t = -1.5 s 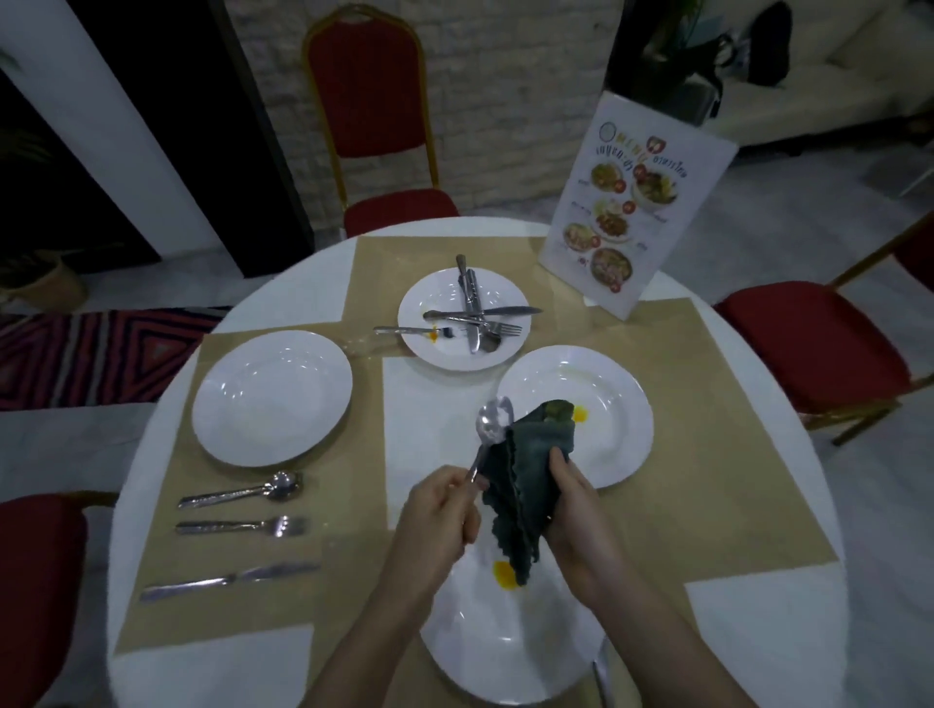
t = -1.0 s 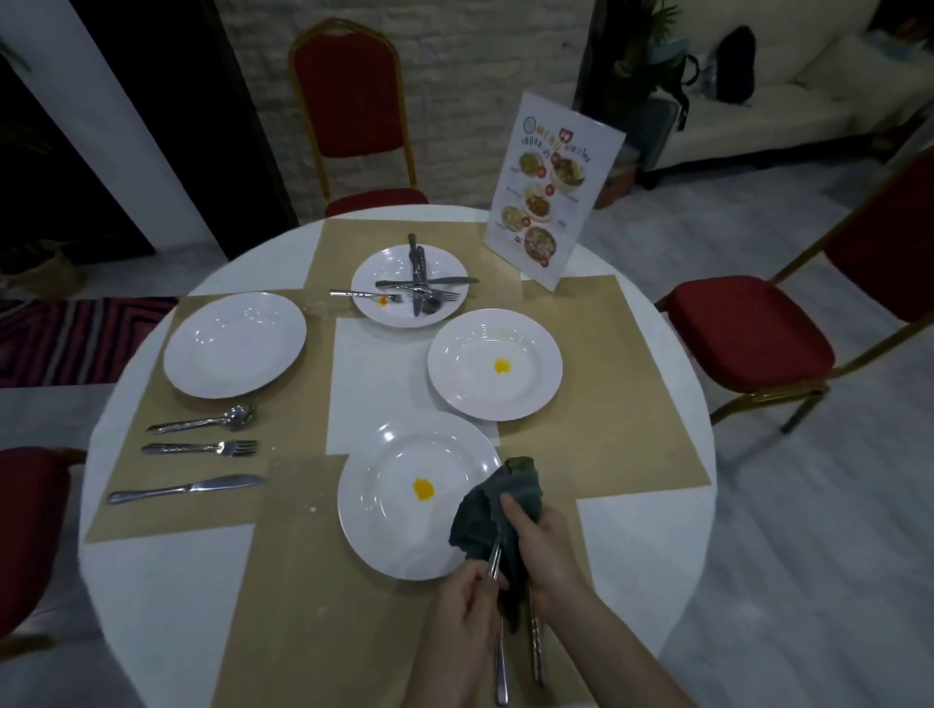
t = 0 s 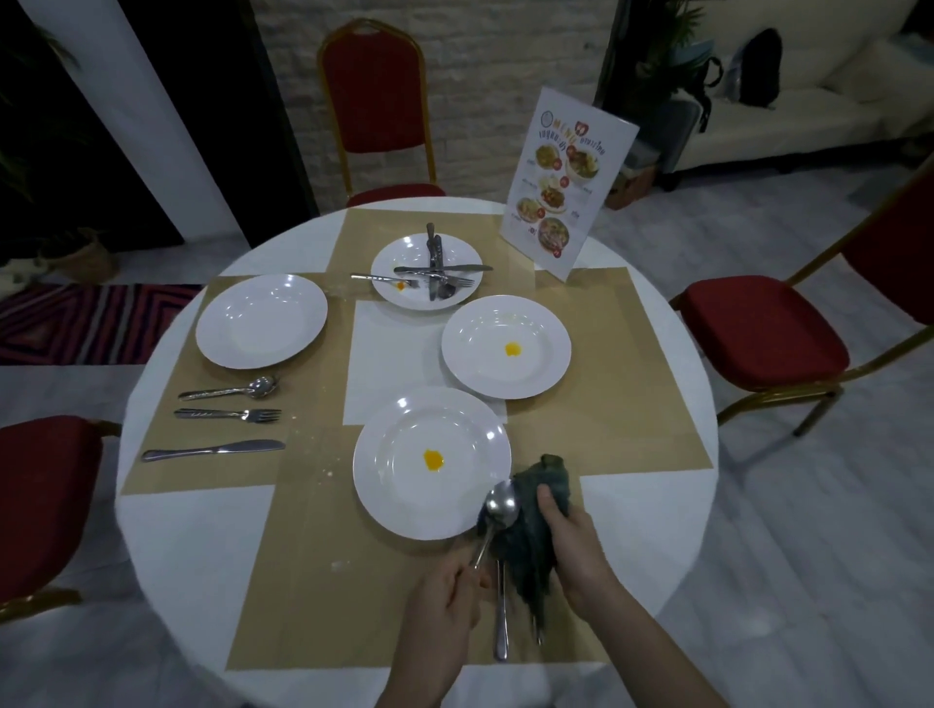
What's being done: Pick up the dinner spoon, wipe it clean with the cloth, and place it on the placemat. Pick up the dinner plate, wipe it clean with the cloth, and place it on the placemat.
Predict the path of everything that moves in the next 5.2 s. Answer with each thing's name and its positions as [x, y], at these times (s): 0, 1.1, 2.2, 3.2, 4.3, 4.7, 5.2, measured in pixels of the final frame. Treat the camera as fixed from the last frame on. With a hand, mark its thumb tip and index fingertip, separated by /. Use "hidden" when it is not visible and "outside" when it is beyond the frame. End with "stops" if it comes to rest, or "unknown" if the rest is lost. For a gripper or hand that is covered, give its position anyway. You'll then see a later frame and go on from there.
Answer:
dark green cloth: [528, 526] [510, 512] [536, 516] [634, 510] [652, 568] [618, 531] [456, 408]
silver dinner spoon: [487, 540] [511, 549] [527, 533] [534, 557] [566, 563] stops
left hand: [470, 565]/[490, 585] [509, 557]/[514, 588] [519, 553]/[524, 590] [526, 585]/[540, 622] [568, 587]/[572, 624] [491, 551]/[487, 579] [347, 472]/[337, 481]
right hand: [536, 486]/[520, 498] [521, 490]/[508, 498] [539, 495]/[525, 497] [644, 480]/[637, 484] [673, 549]/[671, 542] [633, 514]/[621, 503] [473, 440]/[469, 407]

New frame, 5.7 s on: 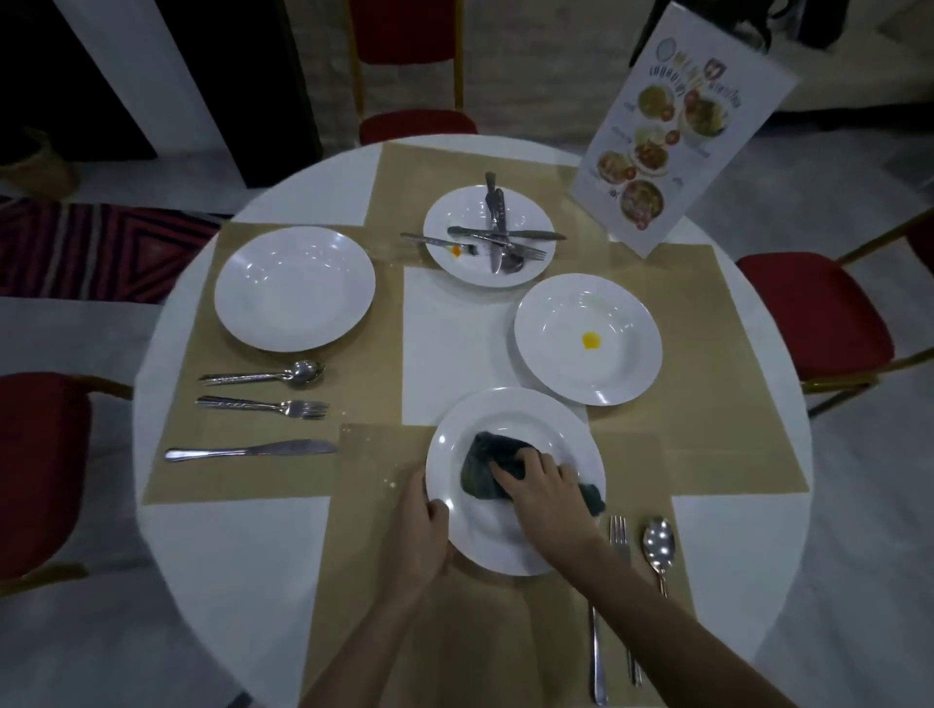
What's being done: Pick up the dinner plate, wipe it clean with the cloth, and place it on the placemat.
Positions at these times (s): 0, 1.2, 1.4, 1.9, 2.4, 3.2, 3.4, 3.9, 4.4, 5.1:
dark green cloth: [504, 467] [512, 495] [475, 532] [527, 531] [553, 508] [534, 490] [468, 499] [506, 476] [534, 498] [538, 477]
white dinner plate: [514, 480] [501, 502] [500, 521] [494, 521] [487, 524] [497, 507] [492, 504] [490, 504] [486, 510] [480, 513]
left hand: [438, 499]/[442, 467] [421, 519]/[426, 482] [418, 516]/[421, 485] [410, 538]/[417, 514] [408, 550]/[406, 521] [423, 552]/[427, 531] [422, 545]/[419, 519] [420, 546]/[422, 516] [414, 547]/[414, 520] [404, 551]/[408, 527]
right hand: [530, 524]/[504, 481] [513, 515]/[504, 484] [489, 596]/[474, 553] [517, 547]/[517, 534] [573, 528]/[564, 518] [531, 510]/[515, 470] [443, 539]/[438, 492] [499, 536]/[482, 494] [558, 543]/[528, 521] [569, 533]/[537, 507]

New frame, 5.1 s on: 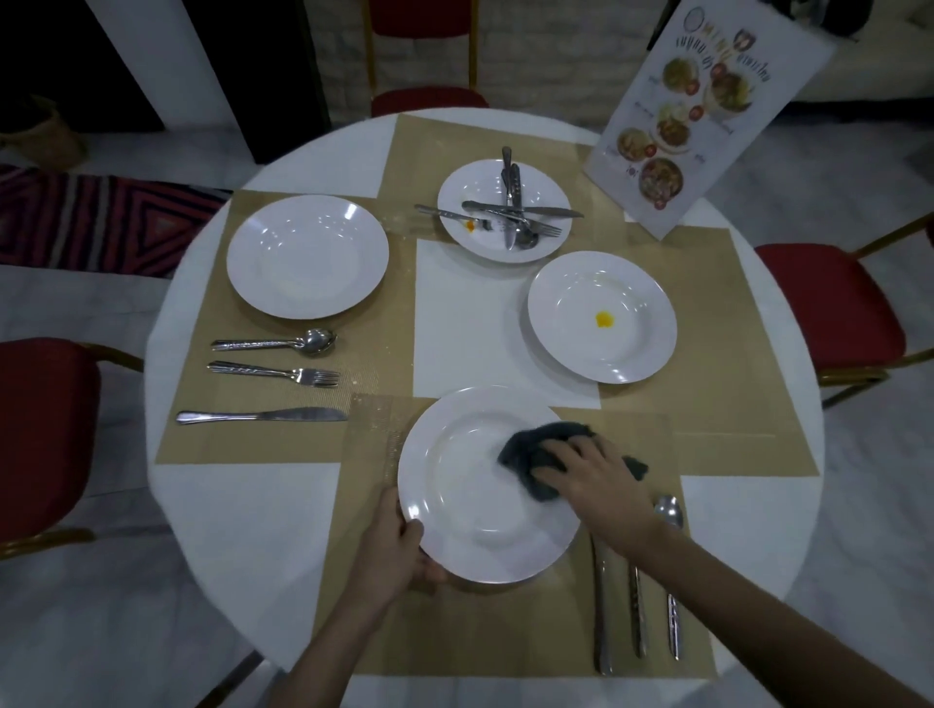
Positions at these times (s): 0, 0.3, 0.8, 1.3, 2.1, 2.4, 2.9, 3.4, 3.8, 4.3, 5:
dark green cloth: [549, 453] [517, 409] [556, 465] [453, 488] [429, 505] [546, 477] [416, 502] [473, 463] [561, 471] [475, 559] [656, 555]
white dinner plate: [490, 485] [486, 481] [476, 490] [466, 490] [471, 497] [469, 503] [457, 488] [500, 494] [474, 498] [466, 505] [465, 535]
left hand: [413, 518]/[418, 495] [417, 517]/[417, 493] [403, 526]/[405, 507] [398, 529]/[397, 512] [392, 542]/[408, 531] [396, 542]/[403, 514] [385, 527]/[401, 505] [421, 537]/[430, 504] [400, 557]/[403, 520] [392, 567]/[397, 535] [400, 566]/[398, 552]
right hand: [578, 509]/[547, 482] [509, 446]/[489, 407] [568, 514]/[542, 492] [446, 541]/[421, 515] [435, 522]/[411, 507] [557, 503]/[532, 477] [435, 517]/[411, 509] [470, 500]/[456, 459] [576, 526]/[546, 475] [508, 572]/[465, 553] [684, 529]/[658, 508]

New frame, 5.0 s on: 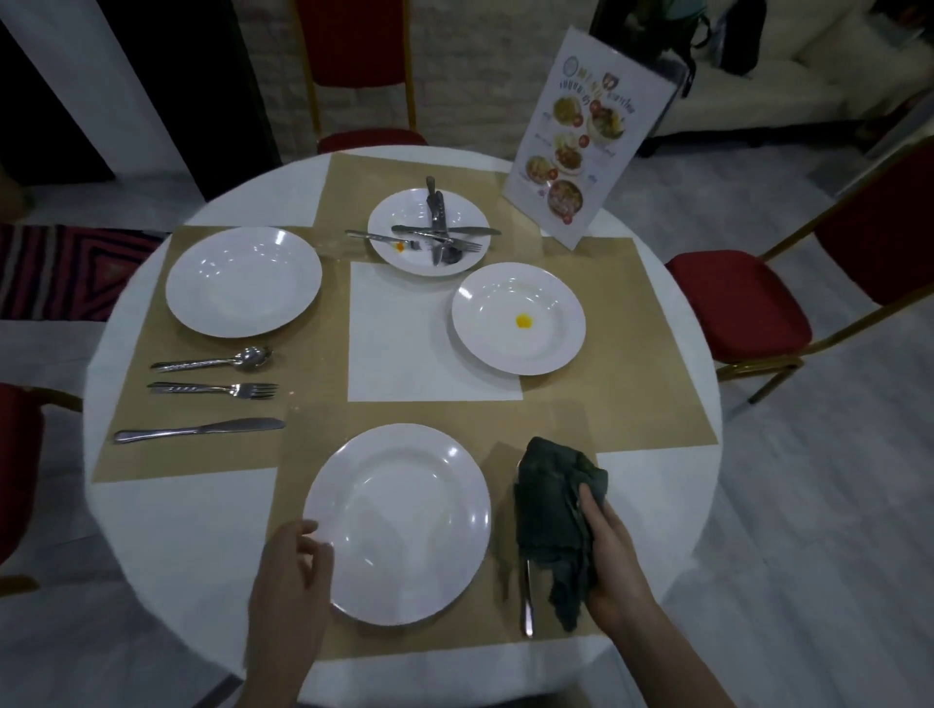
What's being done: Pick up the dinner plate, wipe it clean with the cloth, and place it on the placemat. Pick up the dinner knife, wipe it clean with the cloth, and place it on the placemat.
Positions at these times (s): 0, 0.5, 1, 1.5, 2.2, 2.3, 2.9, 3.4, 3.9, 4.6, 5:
dark green cloth: [558, 514] [717, 491] [787, 409] [713, 296] [675, 231] [663, 235] [575, 231] [526, 213] [516, 209] [523, 204] [529, 200]
silver dinner knife: [433, 219] [433, 219] [433, 219] [433, 219] [433, 219] [433, 219] [433, 219] [433, 219] [432, 204] [443, 207] [433, 173]
left hand: [326, 546]/[322, 532] [632, 496]/[645, 503] [687, 433]/[701, 435] [636, 314]/[644, 313] [658, 290]/[666, 286] [649, 292]/[656, 289] [541, 264]/[549, 272] [453, 228]/[449, 231] [437, 207]/[429, 213] [437, 205]/[438, 212] [439, 169]/[427, 161]
right hand: [576, 486]/[560, 475] [728, 471]/[709, 458] [787, 390]/[777, 380] [705, 282]/[699, 276] [662, 220]/[659, 218] [649, 225]/[649, 222] [562, 223]/[556, 220] [513, 211]/[515, 203] [503, 199]/[497, 196] [507, 194]/[505, 189] [516, 190]/[512, 185]

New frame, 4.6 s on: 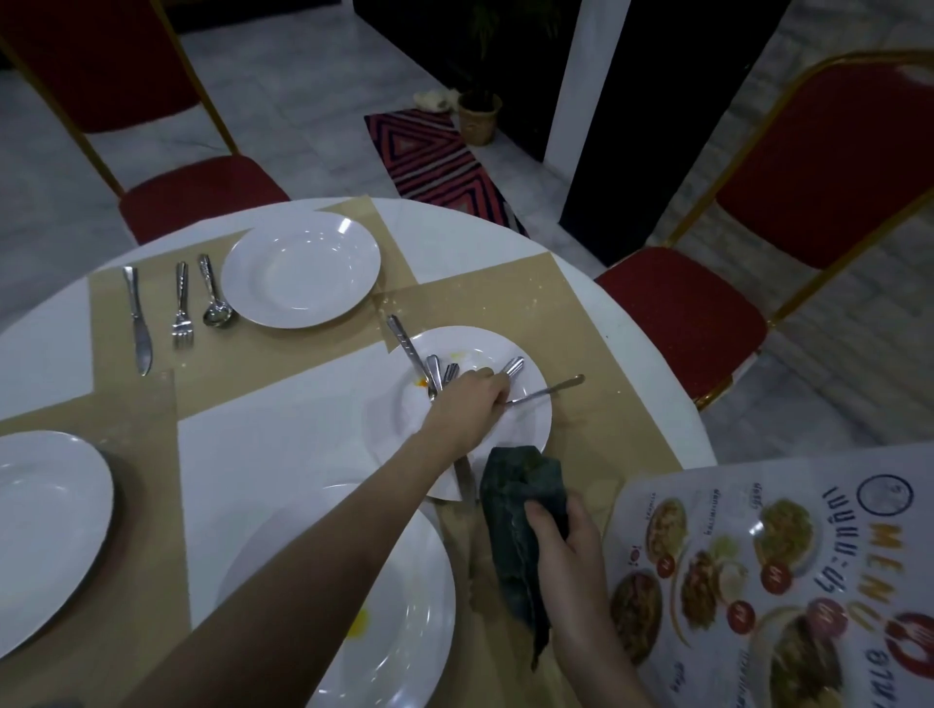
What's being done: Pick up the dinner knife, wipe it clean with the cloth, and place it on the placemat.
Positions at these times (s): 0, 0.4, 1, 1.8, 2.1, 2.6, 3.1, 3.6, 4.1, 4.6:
dark green cloth: [521, 528] [529, 539] [487, 696] outside outside outside outside outside outside outside
silver dinner knife: [511, 403] [507, 359] [313, 584] outside outside outside outside outside outside outside
left hand: [497, 393]/[495, 400] [511, 364]/[514, 342] [333, 613]/[322, 599] outside outside outside outside outside outside outside
right hand: [530, 490]/[527, 482] [540, 504]/[535, 492] [491, 643]/[483, 615] outside outside outside outside outside outside outside

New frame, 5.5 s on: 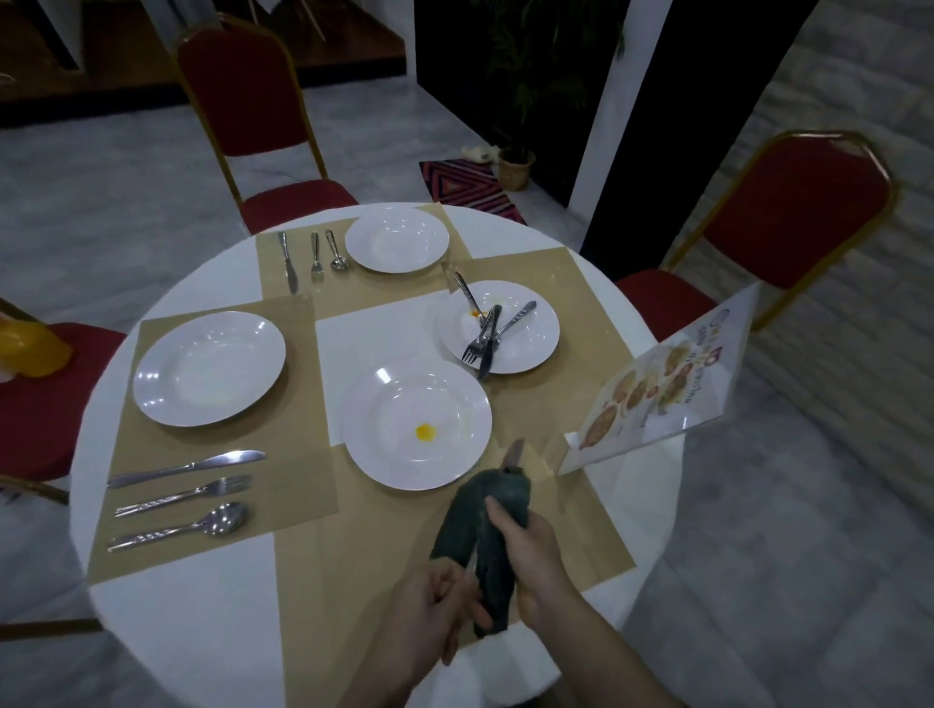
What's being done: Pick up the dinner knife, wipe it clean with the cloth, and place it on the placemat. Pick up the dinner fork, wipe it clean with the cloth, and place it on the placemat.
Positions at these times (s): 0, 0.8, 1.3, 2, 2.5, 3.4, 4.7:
dark green cloth: [485, 533] [576, 520] [586, 557] [585, 561] [565, 540] [520, 407] [523, 483]
silver dinner knife: [485, 528] [487, 577] [478, 553] [483, 538] [484, 535] [484, 535] hidden
silver dinner fork: [480, 337] [480, 337] [480, 337] [480, 337] [480, 337] [485, 334] [506, 511]
left hand: [470, 567]/[473, 606] [482, 646]/[485, 674] [499, 610]/[512, 640] [514, 556]/[499, 564] [498, 559]/[493, 579] [488, 322]/[478, 326] [517, 503]/[527, 511]
right hand: [483, 497]/[475, 505] [575, 494]/[574, 497] [582, 525]/[575, 517] [580, 529]/[572, 517] [562, 510]/[553, 499] [529, 384]/[526, 384] [526, 457]/[508, 466]

